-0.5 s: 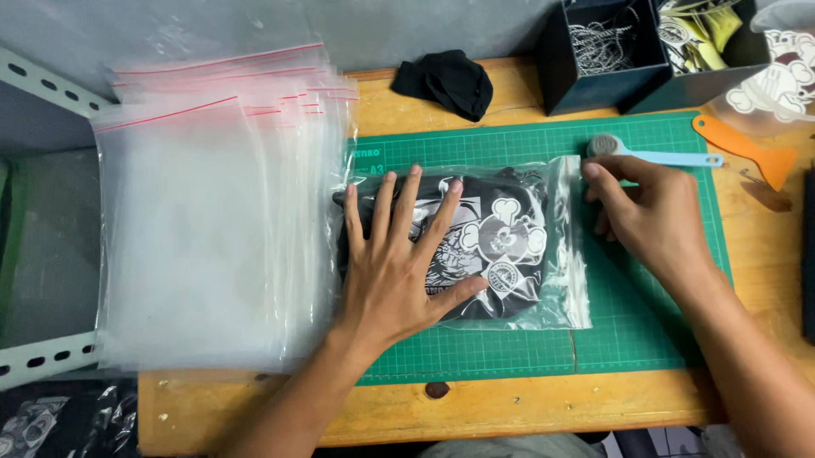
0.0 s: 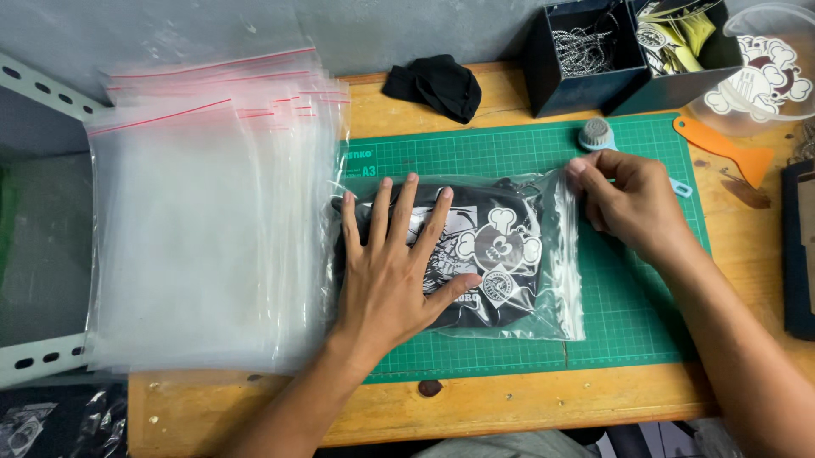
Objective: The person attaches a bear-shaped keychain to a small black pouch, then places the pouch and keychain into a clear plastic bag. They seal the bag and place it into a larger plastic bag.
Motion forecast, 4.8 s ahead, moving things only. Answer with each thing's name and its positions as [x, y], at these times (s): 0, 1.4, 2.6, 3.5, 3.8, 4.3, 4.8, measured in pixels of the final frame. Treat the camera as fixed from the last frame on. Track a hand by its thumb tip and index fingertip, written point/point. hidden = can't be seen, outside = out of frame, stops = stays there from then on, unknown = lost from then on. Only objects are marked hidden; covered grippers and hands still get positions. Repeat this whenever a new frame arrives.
clear zip bag with black printed pouch: [458, 257] [456, 251] [456, 251] [468, 218] [472, 219] [470, 221] [457, 222]
black cloth: [434, 87] [434, 87] [381, 214] [467, 189] [382, 268] [458, 197] [542, 231]
left hand: [479, 279]/[450, 191] [421, 231]/[407, 174] [346, 192]/[342, 212] [350, 199]/[343, 201] [344, 198]/[337, 197] [418, 231]/[405, 178] [456, 269]/[417, 189]
right hand: [573, 160]/[580, 192] [518, 229]/[517, 154] [392, 156]/[387, 150] [420, 244]/[440, 168] [352, 361]/[345, 273] [421, 255]/[414, 193] [513, 267]/[532, 190]

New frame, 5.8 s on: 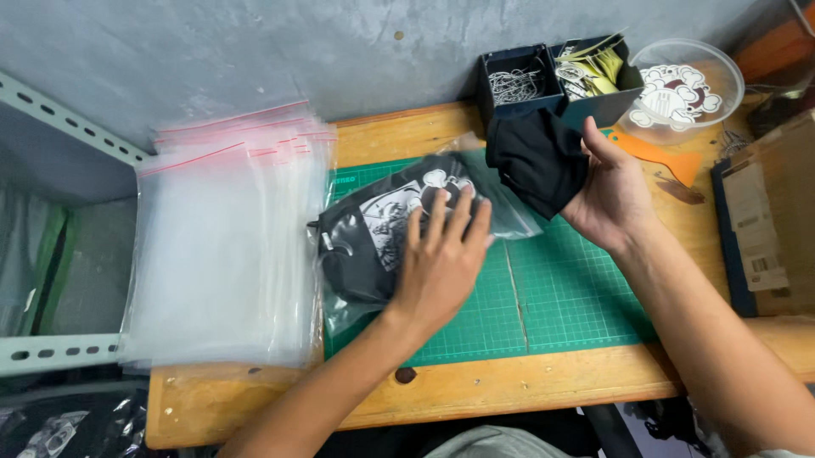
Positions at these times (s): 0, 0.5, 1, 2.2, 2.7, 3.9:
clear zip bag with black printed pouch: [407, 232] [393, 188] [446, 229] [434, 239] [426, 246] [203, 329]
black cloth: [537, 159] [541, 151] [406, 236] [441, 171] [449, 151] [449, 151]
left hand: [492, 239]/[487, 205] [308, 186]/[320, 156] [378, 279]/[362, 208] [413, 270]/[388, 218] [428, 284]/[396, 229] [139, 425]/[141, 410]
right hand: [588, 117]/[537, 121] [602, 115]/[550, 112] [398, 280]/[376, 246] [442, 185]/[422, 152] [520, 197]/[533, 165] [329, 259]/[325, 242]

